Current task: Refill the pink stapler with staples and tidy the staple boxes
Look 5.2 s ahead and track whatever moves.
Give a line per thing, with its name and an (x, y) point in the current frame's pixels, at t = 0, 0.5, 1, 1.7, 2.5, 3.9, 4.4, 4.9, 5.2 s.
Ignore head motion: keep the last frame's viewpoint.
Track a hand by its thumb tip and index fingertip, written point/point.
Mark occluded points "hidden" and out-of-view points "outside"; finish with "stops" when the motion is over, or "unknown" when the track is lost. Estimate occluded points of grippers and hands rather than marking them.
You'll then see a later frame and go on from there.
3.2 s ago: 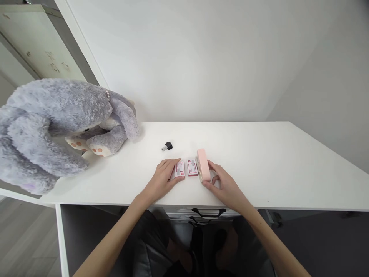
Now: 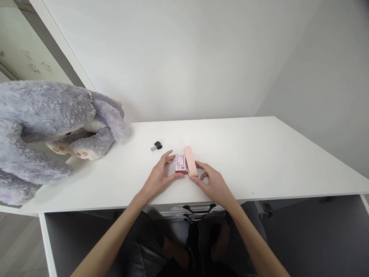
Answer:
pink stapler: (190, 162) (190, 162) (190, 162) (190, 162) (190, 162) (190, 159) (205, 156) (242, 149) (259, 147)
red and white staple box: (180, 162) (181, 162) (180, 163) (181, 162) (181, 162) (183, 163) (198, 159) hidden hidden
black binder clip: (157, 145) (157, 145) (157, 145) (160, 145) (177, 153) (180, 155) (195, 152) (224, 146) (243, 143)
left hand: (183, 174)/(173, 151) (182, 172)/(174, 151) (183, 174)/(173, 152) (159, 154)/(160, 143) (166, 162)/(170, 144) (151, 158)/(151, 151) stops
right hand: (193, 176)/(192, 162) (193, 176)/(192, 162) (193, 176)/(192, 162) (193, 175)/(192, 162) (193, 175)/(192, 162) (160, 175)/(152, 167) (180, 170)/(174, 162) (215, 157)/(208, 150) (235, 153)/(227, 148)

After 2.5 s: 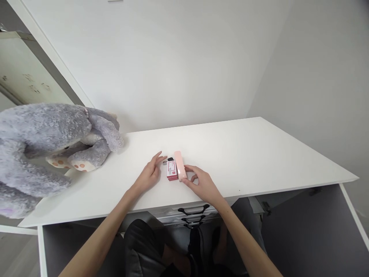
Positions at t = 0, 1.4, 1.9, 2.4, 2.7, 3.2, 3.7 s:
pink stapler: (180, 165) (183, 164) (197, 160) (230, 151) (246, 148) (252, 147) (251, 150)
red and white staple box: (172, 168) (177, 168) (192, 164) hidden hidden hidden (243, 153)
black binder clip: (170, 159) (174, 161) (188, 157) (215, 149) (232, 145) (235, 147) (235, 147)
left hand: (159, 168)/(163, 151) (145, 166)/(145, 159) (147, 165)/(146, 159) stops
right hand: (183, 179)/(182, 166) (155, 182)/(148, 174) (175, 175)/(169, 168) (207, 160)/(200, 154) (225, 155)/(218, 150) (230, 159)/(226, 146) (253, 146)/(255, 144)

